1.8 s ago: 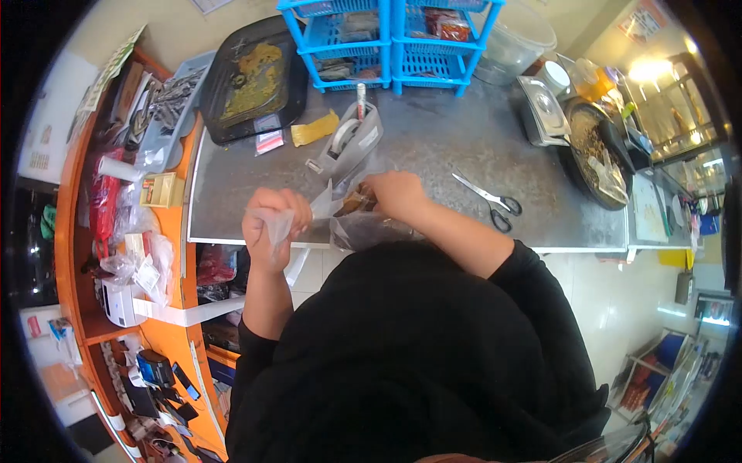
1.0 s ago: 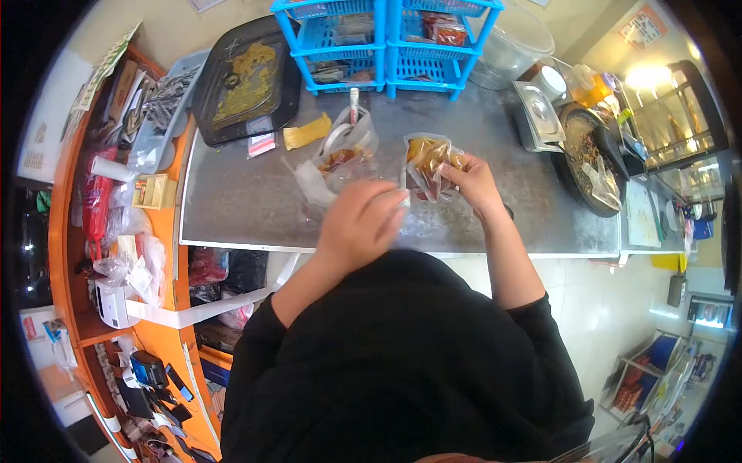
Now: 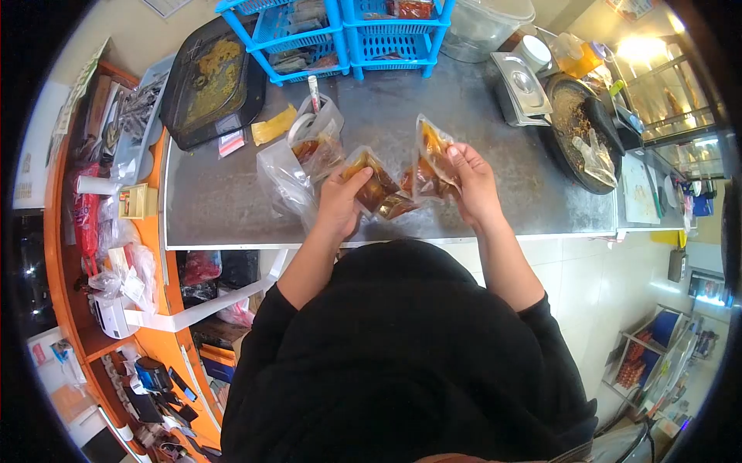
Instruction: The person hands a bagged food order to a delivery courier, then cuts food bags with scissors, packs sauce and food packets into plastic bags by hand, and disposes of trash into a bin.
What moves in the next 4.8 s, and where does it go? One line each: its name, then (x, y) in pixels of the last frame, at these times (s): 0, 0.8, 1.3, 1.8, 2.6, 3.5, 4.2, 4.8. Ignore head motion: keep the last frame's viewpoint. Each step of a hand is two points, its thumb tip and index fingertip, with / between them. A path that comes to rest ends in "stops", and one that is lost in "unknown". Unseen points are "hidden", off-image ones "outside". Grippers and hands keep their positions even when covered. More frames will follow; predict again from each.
bunch of brown sauce packets: (377, 185) (381, 192) (383, 186) (371, 197) (344, 198) (356, 197) (362, 199) (399, 194)
left hand: (363, 165)/(371, 160) (368, 178)/(377, 170) (349, 174)/(362, 155) (370, 187)/(373, 182) (339, 190)/(344, 180) (351, 190)/(353, 181) (355, 184)/(368, 180) (307, 181)/(284, 153)
right hand: (448, 150)/(438, 153) (397, 201)/(405, 200) (410, 184)/(407, 189) (404, 241)/(391, 222) (402, 186)/(403, 178) (413, 174)/(407, 150) (358, 218)/(370, 173) (396, 203)/(421, 178)

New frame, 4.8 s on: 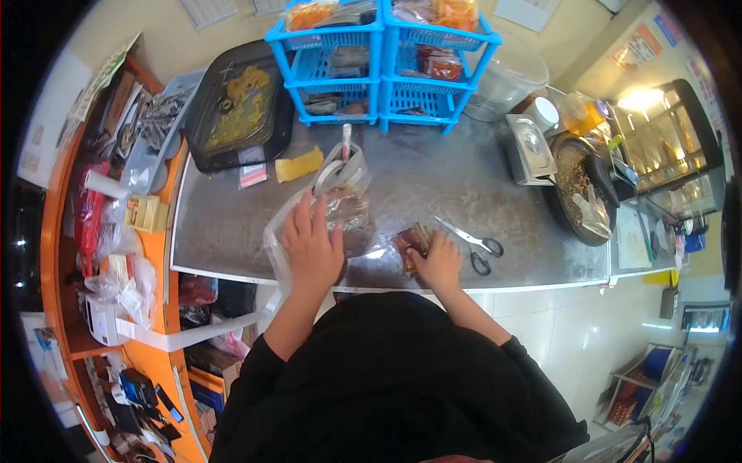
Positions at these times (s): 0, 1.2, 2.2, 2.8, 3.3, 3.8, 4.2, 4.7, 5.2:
clear plastic bag: (334, 215) (335, 251) (321, 230) stops
bunch of brown sauce packets: hidden (327, 219) (423, 243) (420, 210) (418, 229) (418, 239) (411, 262) (375, 244) (411, 231)
brown sauce packet: hidden hidden hidden (507, 176) (507, 176) (507, 176) (507, 176) (481, 172) (436, 231)
left hand: (341, 229)/(323, 200) (319, 246)/(312, 245) (402, 224)/(402, 224) (388, 216)/(400, 190) (398, 221)/(407, 209) (411, 236)/(417, 220) (403, 253)/(432, 245) (361, 226)/(384, 224) (424, 242)/(422, 221)
right hand: (413, 255)/(438, 233) (345, 223)/(346, 220) (438, 256)/(437, 246) (456, 202)/(444, 204) (432, 219)/(430, 230) (431, 215)/(435, 222) (427, 202)/(425, 204) (481, 177)/(478, 169) (441, 224)/(440, 196)

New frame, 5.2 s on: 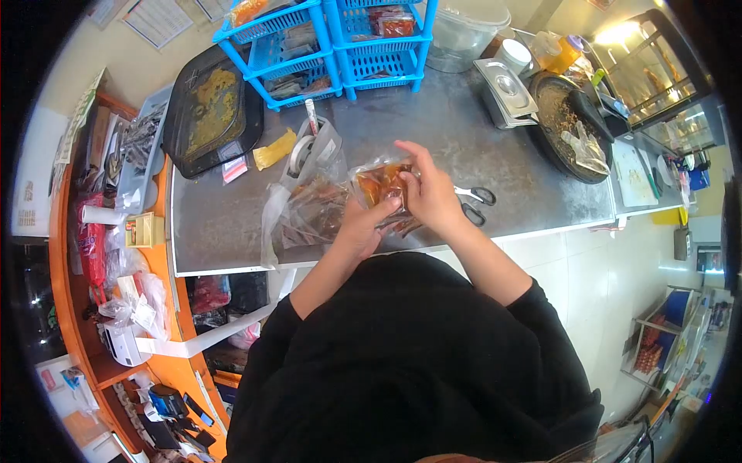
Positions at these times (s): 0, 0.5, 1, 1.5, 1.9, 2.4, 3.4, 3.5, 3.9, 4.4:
bunch of brown sauce packets: (402, 225) (404, 226) (405, 227) (405, 216) (394, 228) (395, 227) (368, 130) (349, 141) (348, 149) (353, 155)
bunch of brown sauce packets: (380, 186) (380, 194) (401, 200) (404, 204) (394, 223) (395, 223) (367, 125) (348, 136) (349, 150) (354, 158)
brown sauce packet: (378, 75) (378, 75) (378, 75) (378, 75) (378, 75) (378, 75) (378, 75) (378, 75) (379, 75) (376, 104)
left hand: (393, 194)/(392, 175) (373, 195)/(390, 189) (402, 208)/(405, 206) (400, 219)/(387, 192) (386, 213)/(390, 189) (393, 217)/(387, 200) (358, 148)/(327, 119) (353, 143)/(347, 132) (339, 142)/(348, 142) (355, 147)/(356, 143)
right hand: (411, 174)/(402, 145) (383, 201)/(396, 183) (403, 216)/(424, 197) (403, 207)/(423, 206) (402, 227)/(411, 211) (399, 214)/(399, 202) (364, 146)/(360, 127) (348, 153)/(348, 127) (383, 74)/(386, 65) (370, 82)/(367, 82)

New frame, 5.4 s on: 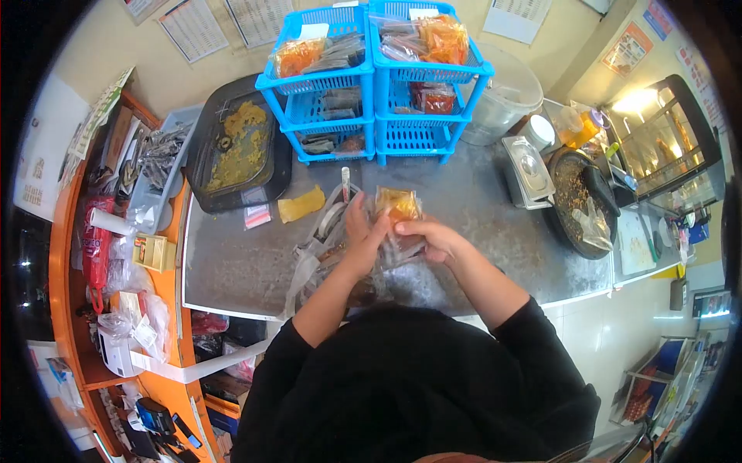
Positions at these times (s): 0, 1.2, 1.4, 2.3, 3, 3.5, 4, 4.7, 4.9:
clear plastic bag: (329, 257) (329, 257) (329, 257) (329, 257) (344, 293) (365, 314) (392, 326) (365, 309) (349, 326)
bunch of brown sauce packets: (399, 220) (411, 135) (404, 139) stops
left hand: (384, 219)/(358, 195) (292, 226)/(299, 199) (294, 227)/(302, 200) (264, 266)/(249, 254) (319, 283)/(321, 284) (340, 280)/(344, 283) (364, 301)/(365, 290) (313, 271)/(305, 266) (322, 277)/(309, 267)
right hand: (398, 225)/(390, 217) (411, 110)/(403, 112) (398, 119)/(397, 118) (379, 198)/(378, 194) (354, 306)/(344, 267) (362, 330)/(354, 298) (391, 317)/(385, 304) (446, 230)/(444, 224) (434, 237)/(438, 227)

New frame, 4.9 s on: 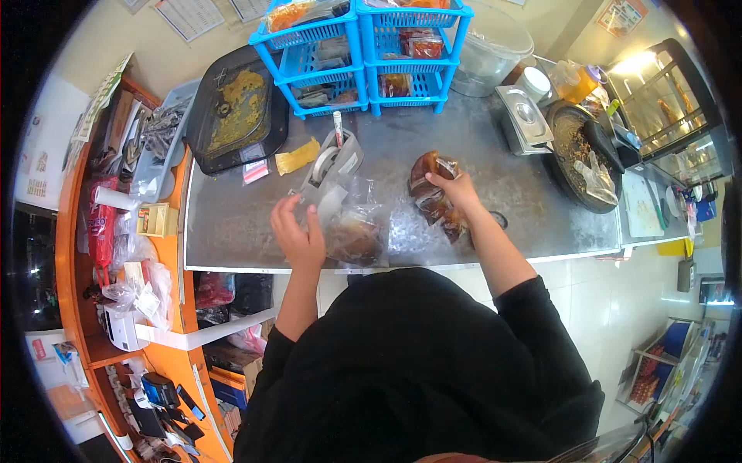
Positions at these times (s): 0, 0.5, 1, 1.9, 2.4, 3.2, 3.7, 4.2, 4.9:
bunch of brown sauce packets: (434, 191) (411, 216) (397, 225) (330, 216) (353, 213) (356, 208) (378, 218) (380, 220) (368, 216)
brown sauce packet: hidden (375, 168) (375, 168) (376, 165) (360, 214) hidden hidden hidden hidden
left hand: (311, 208)/(298, 199) (408, 222)/(412, 200) (368, 204)/(381, 198) (315, 210)/(332, 196) (355, 213)/(358, 199) (357, 207)/(367, 198) (358, 204)/(385, 197) (381, 223)/(390, 212) (368, 211)/(372, 203)
right hand: (428, 175)/(432, 168) (407, 242)/(410, 239) (412, 217)/(419, 237) (387, 168)/(386, 161) (405, 172)/(403, 172) (385, 215)/(389, 208) (405, 206)/(399, 197) (422, 236)/(402, 239) (450, 207)/(455, 207)

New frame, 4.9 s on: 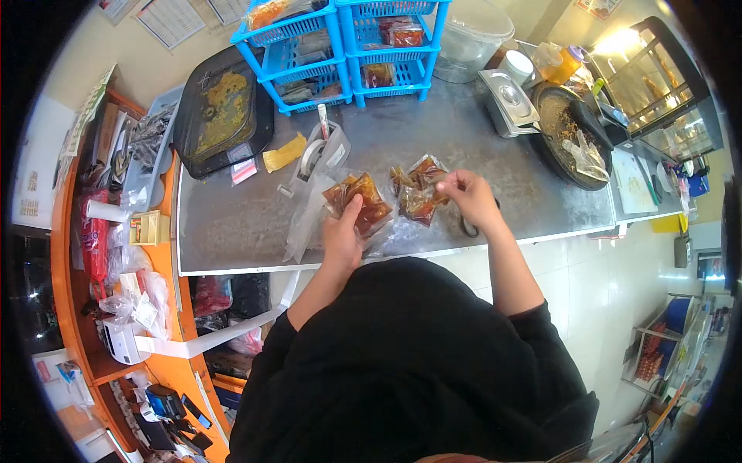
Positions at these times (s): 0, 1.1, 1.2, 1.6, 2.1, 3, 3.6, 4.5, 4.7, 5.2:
bunch of brown sauce packets: (358, 204) (361, 202) (358, 203) (352, 203) (361, 203) (374, 244) (368, 223) (336, 224) (350, 218) (367, 215)
left hand: (358, 198)/(361, 190) (340, 201)/(361, 185) (352, 197)/(360, 184) (353, 198)/(349, 184) (338, 195)/(352, 181) (379, 248)/(384, 222) (357, 205)/(367, 196) (331, 216)/(338, 201) (351, 210)/(351, 197) (370, 206)/(362, 192)
right hand: (440, 189)/(445, 189) (384, 222)/(384, 222) (382, 229)/(383, 230) (420, 206)/(427, 192) (396, 184)/(398, 186) (405, 194)/(414, 178) (398, 173)/(404, 184) (394, 176)/(394, 172) (412, 164)/(388, 168) (401, 202)/(399, 190)

